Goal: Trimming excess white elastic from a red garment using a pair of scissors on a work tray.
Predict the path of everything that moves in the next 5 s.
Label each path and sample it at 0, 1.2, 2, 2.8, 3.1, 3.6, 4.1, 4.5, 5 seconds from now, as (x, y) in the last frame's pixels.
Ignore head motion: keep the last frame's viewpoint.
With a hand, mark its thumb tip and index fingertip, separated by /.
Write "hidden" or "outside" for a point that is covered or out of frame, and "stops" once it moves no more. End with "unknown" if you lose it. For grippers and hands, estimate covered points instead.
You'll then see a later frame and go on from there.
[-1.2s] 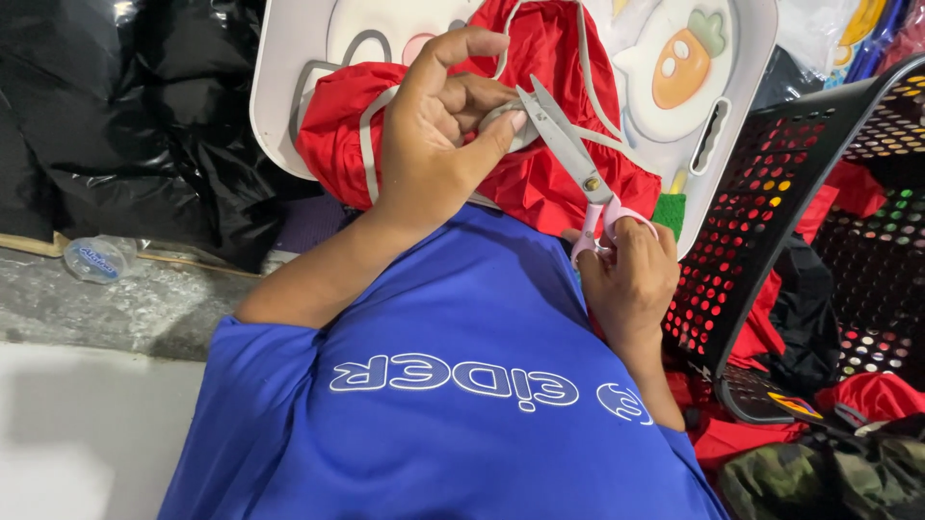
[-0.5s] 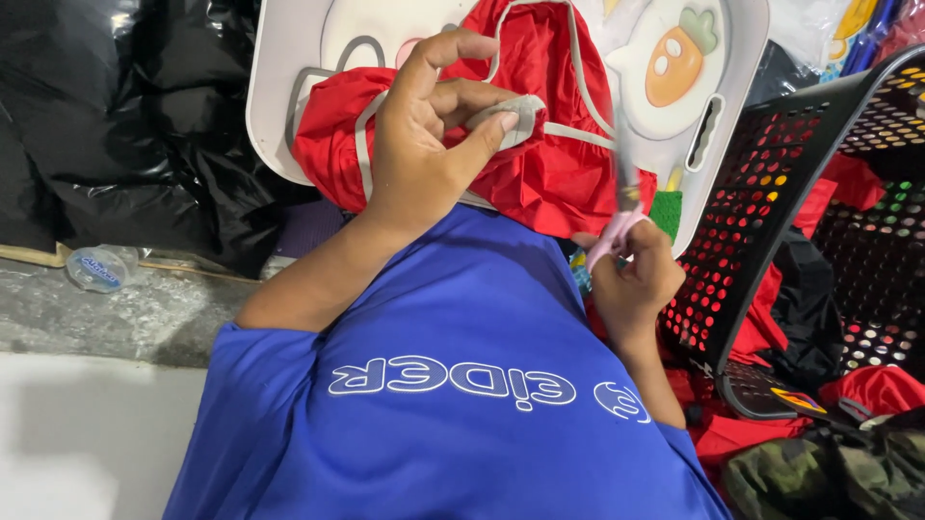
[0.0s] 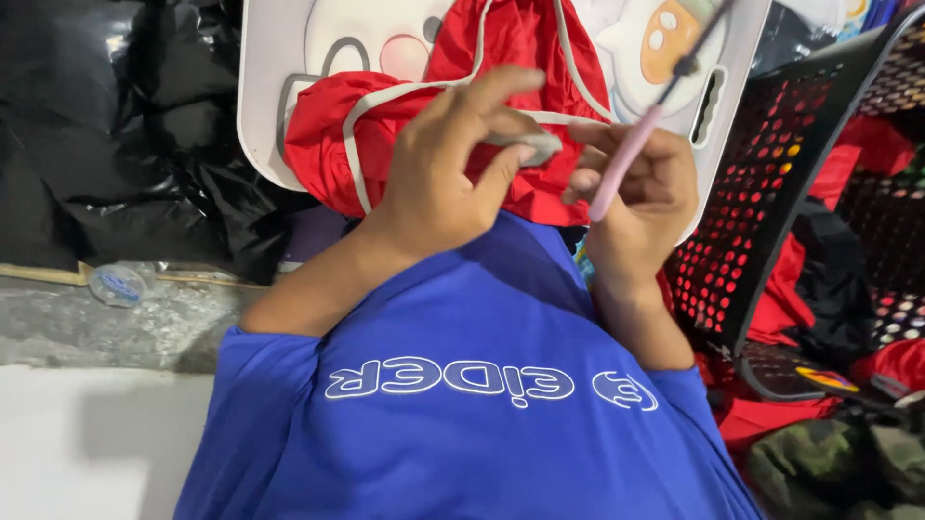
pink-handled scissors: (671, 87) (667, 79) (668, 100) (689, 92) (699, 77) (689, 72) (662, 115) (662, 111) (683, 94)
red garment with white elastic trim: (499, 108) (512, 117) (506, 118) (509, 115) (508, 112) (504, 110) (501, 116) (510, 117) (518, 113)
left hand: (527, 145)/(528, 78) (544, 160)/(545, 149) (537, 145)/(554, 153) (535, 148)/(547, 155) (502, 133)/(486, 144) (495, 146)/(505, 158) (506, 128)/(496, 141) (508, 107)/(500, 123) (524, 118)/(517, 131)
right hand: (583, 164)/(628, 148) (568, 154)/(591, 139) (552, 167)/(601, 148) (567, 161)/(612, 147) (608, 142)/(623, 129) (610, 136)/(626, 126) (651, 165)/(665, 174) (655, 152)/(678, 179) (646, 142)/(666, 126)

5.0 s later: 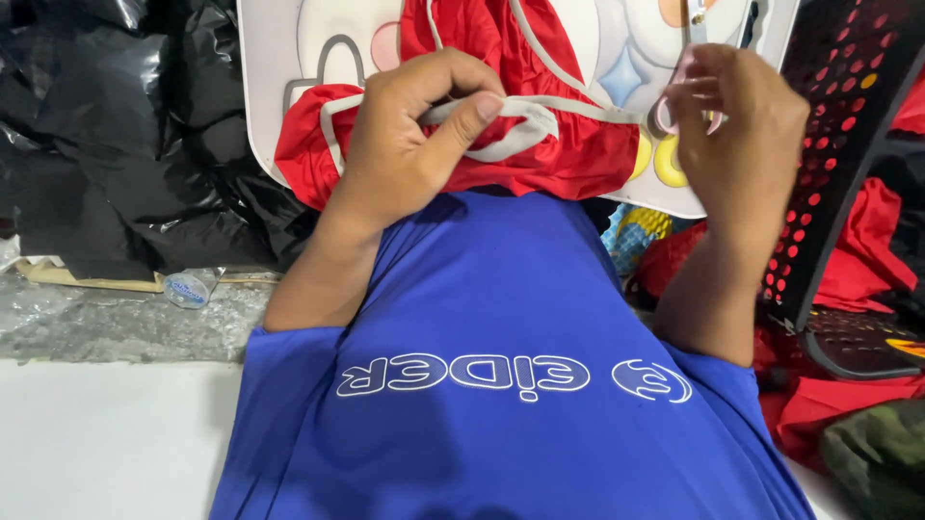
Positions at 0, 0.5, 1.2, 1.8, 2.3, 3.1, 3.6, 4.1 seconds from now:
red garment with white elastic trim: (494, 90) (480, 88) (450, 70) (443, 75) (441, 75) (427, 52) (432, 60) (459, 87)
left hand: (499, 95)/(498, 109) (485, 123)/(454, 130) (469, 115)/(444, 96) (465, 115)/(480, 150) (479, 147)/(477, 164) (459, 91)/(488, 103) (497, 112)/(516, 153) (422, 119)/(441, 142)
right hand: (674, 95)/(696, 73) (610, 94)/(597, 102) (615, 81)/(603, 102) (599, 137)/(603, 164) (609, 125)/(599, 146) (548, 193)/(571, 182) (555, 88)/(540, 102) (605, 95)/(599, 119)

